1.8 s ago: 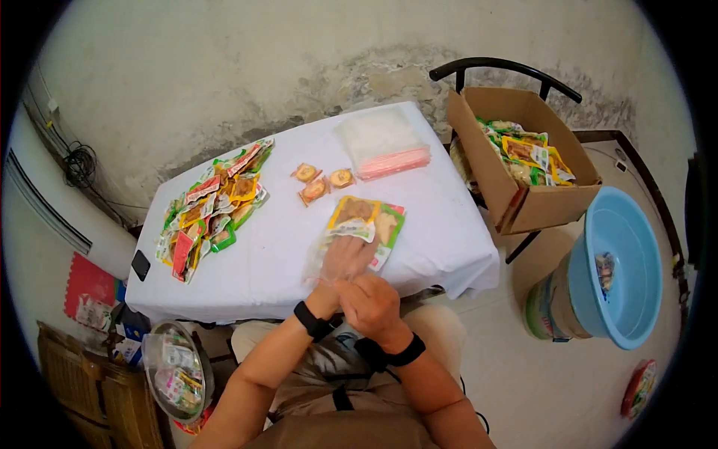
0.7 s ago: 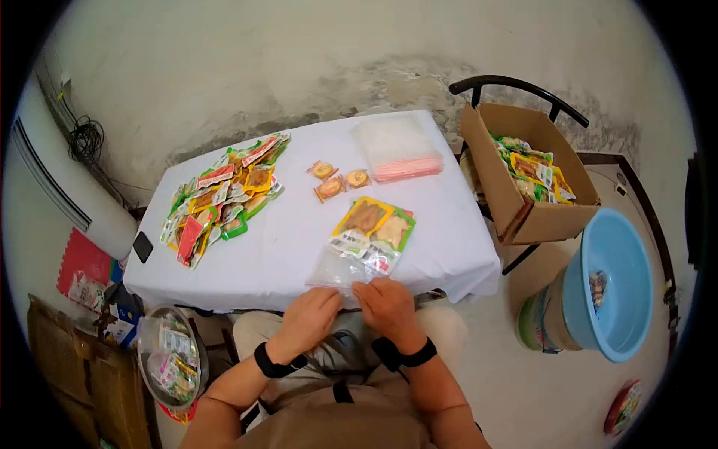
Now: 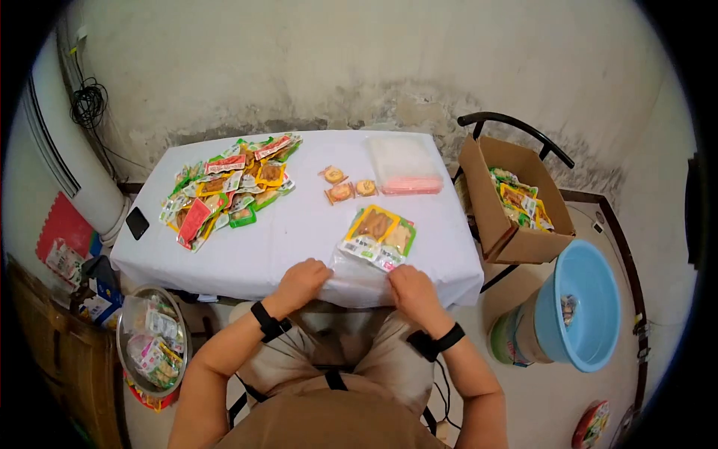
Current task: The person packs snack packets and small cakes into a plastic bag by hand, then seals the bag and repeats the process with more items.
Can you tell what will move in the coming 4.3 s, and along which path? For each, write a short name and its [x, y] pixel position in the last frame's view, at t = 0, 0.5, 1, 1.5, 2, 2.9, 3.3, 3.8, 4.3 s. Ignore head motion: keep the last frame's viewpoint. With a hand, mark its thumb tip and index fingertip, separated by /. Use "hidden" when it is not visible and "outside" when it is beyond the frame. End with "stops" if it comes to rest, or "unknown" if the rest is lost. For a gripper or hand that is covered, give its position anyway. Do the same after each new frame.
clear zip bag with snack packets: [372, 249] [369, 203] [364, 219] [365, 223] [367, 224] [385, 196] [364, 241] [368, 239] [369, 238]
yellow snack packet: [368, 231] [381, 228] [376, 240] [378, 242] [380, 242] [369, 227] [365, 220] [370, 217] [372, 218]
left hand: [322, 276]/[329, 267] [332, 154]/[331, 152] [323, 172]/[319, 174] [316, 177]/[316, 184] [366, 200]/[364, 175] [362, 191]/[364, 188] [336, 271]/[342, 264] [353, 276]/[357, 268] [355, 271]/[360, 256]
right hand: [395, 282]/[391, 276] [419, 161]/[418, 158] [410, 185]/[408, 177] [413, 189]/[410, 192] [410, 191]/[408, 193] [405, 198]/[406, 196] [363, 279]/[365, 276] [369, 268]/[370, 266] [374, 267]/[374, 264]

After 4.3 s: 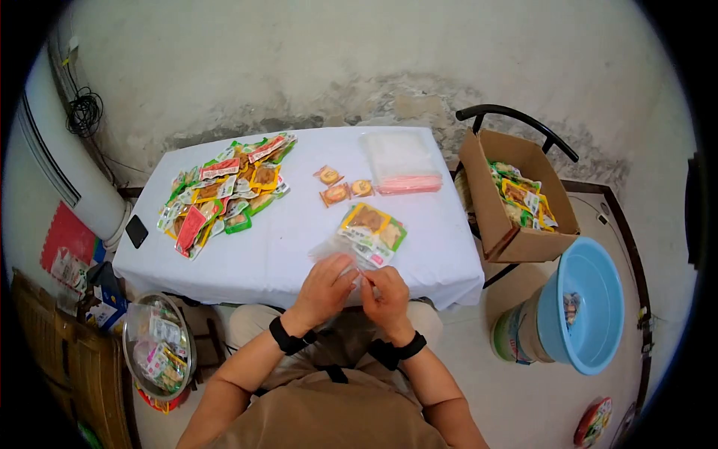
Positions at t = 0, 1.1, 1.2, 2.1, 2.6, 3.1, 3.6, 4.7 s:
clear zip bag with snack packets: [361, 246] [355, 250] [353, 250] [356, 252] [360, 221] [365, 232] stops
yellow snack packet: [362, 227] [308, 289] [280, 274] [242, 232] stops
left hand: [348, 279]/[353, 264] [294, 312]/[300, 297] [256, 296]/[261, 282] [310, 258]/[316, 246] [319, 198]/[323, 189] [320, 205]/[326, 192] [314, 199]/[314, 196] [348, 199]/[345, 200]
right hand: [367, 275]/[367, 273] [367, 276]/[367, 274] [366, 276]/[365, 274] [374, 303]/[372, 288] [399, 235]/[401, 230] [417, 205]/[418, 207] [396, 206]/[402, 184] [417, 198]/[420, 197]

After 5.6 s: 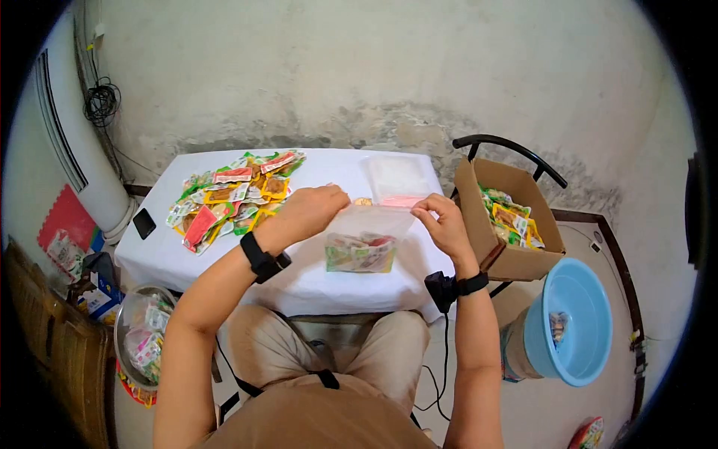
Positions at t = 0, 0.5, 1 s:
left hand: [344, 208]/[343, 205] [384, 215]/[379, 210] [356, 213]/[354, 209]
right hand: [413, 210]/[418, 211] [402, 210]/[407, 207] [390, 213]/[394, 212]

